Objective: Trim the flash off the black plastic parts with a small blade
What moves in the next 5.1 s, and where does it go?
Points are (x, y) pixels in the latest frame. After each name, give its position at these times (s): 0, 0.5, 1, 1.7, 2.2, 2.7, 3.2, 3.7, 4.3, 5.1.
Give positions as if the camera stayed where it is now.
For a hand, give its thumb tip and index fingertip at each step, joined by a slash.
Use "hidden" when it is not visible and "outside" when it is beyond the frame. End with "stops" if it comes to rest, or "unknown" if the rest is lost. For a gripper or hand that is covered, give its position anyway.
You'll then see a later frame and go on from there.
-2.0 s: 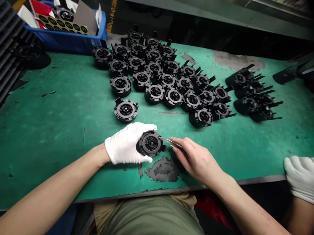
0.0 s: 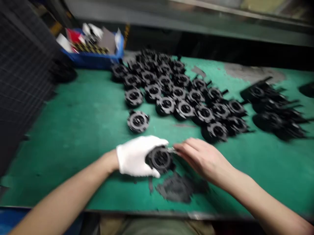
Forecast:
round black plastic part: (160, 159) (161, 159) (162, 159) (161, 162) (162, 162) (162, 162) (165, 169) (166, 172) stops
small metal trimming knife: (172, 150) (174, 152) (176, 154) (174, 156) (172, 156) (172, 157) (179, 163) (180, 176) stops

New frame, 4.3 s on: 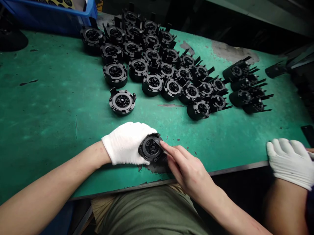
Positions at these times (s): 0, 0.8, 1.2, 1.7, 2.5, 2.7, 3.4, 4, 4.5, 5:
small metal trimming knife: (164, 150) (164, 150) (164, 150) (164, 149) (163, 149) (164, 149) (164, 149) (163, 147) (160, 140) (162, 137)
right hand: (171, 158)/(162, 142) (172, 158)/(160, 143) (171, 158)/(161, 143) (172, 159)/(163, 143) (172, 158)/(161, 142) (172, 159)/(162, 143) (172, 158)/(161, 142) (173, 156)/(160, 142) (179, 143)/(159, 138) (178, 136)/(160, 140)

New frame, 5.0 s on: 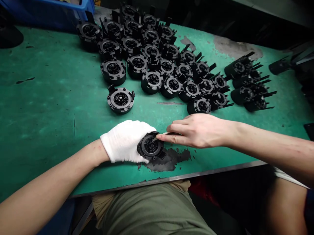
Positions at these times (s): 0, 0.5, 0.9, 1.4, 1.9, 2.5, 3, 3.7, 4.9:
round black plastic part: (151, 146) (151, 145) (151, 145) (151, 145) (151, 145) (149, 136) (146, 135) stops
small metal trimming knife: (162, 135) (160, 137) (159, 138) (158, 137) (159, 136) (161, 154) (161, 139) (157, 139) (158, 134)
left hand: (151, 157)/(154, 135) (151, 157)/(155, 136) (151, 156)/(156, 136) (150, 156)/(154, 136) (151, 155)/(152, 138) (147, 148)/(153, 119) (151, 155)/(148, 123) (149, 152)/(152, 124) (149, 150)/(153, 125)
right hand: (177, 134)/(159, 138) (174, 138)/(164, 136) (173, 139)/(163, 137) (172, 135)/(162, 136) (173, 131)/(164, 134) (170, 161)/(165, 151) (167, 149)/(162, 137) (164, 149)/(159, 137) (167, 134)/(161, 130)

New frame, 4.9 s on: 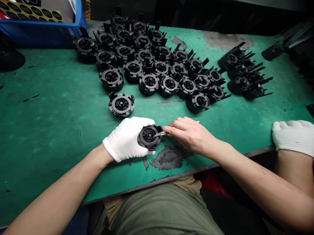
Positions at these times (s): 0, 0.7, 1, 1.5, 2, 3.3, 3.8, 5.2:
right hand: (170, 133)/(164, 129) (172, 131)/(164, 128) (173, 130)/(163, 128) (174, 129)/(164, 128) (181, 145)/(168, 139) (176, 142)/(168, 139) (169, 149)/(164, 138) (176, 135)/(164, 132)

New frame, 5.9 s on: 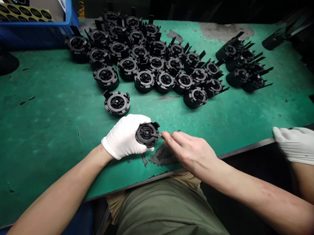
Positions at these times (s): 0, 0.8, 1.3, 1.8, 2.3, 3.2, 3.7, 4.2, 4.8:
small metal trimming knife: (158, 136) (157, 134) (157, 133) (165, 130) (162, 130) (152, 124) (151, 123) (152, 124) (153, 126)
left hand: (155, 148)/(151, 133) (154, 147)/(151, 131) (153, 146)/(153, 129) (149, 145)/(153, 118) (145, 139)/(149, 112) (136, 141)/(151, 112) (150, 148)/(151, 113) stops
right hand: (177, 140)/(165, 134) (173, 137)/(163, 132) (172, 132)/(162, 129) (174, 134)/(166, 126) (171, 134)/(161, 125) (158, 121)/(154, 118) (158, 120)/(154, 117) (160, 121)/(156, 119) (164, 122)/(158, 122)

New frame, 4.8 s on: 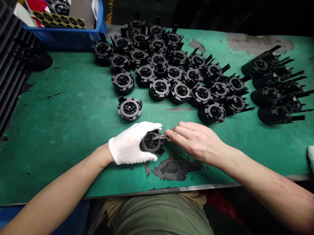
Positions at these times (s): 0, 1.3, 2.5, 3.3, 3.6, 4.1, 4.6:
small metal trimming knife: (161, 137) (161, 143) stops
left hand: (155, 158)/(161, 126) (156, 158)/(160, 128) (160, 156)/(156, 130) stops
right hand: (173, 136)/(167, 135) (174, 148)/(169, 142) (170, 147)/(168, 139) (171, 146)/(168, 139) (172, 145)/(169, 140) (177, 146)/(169, 141) (178, 146)/(171, 143)

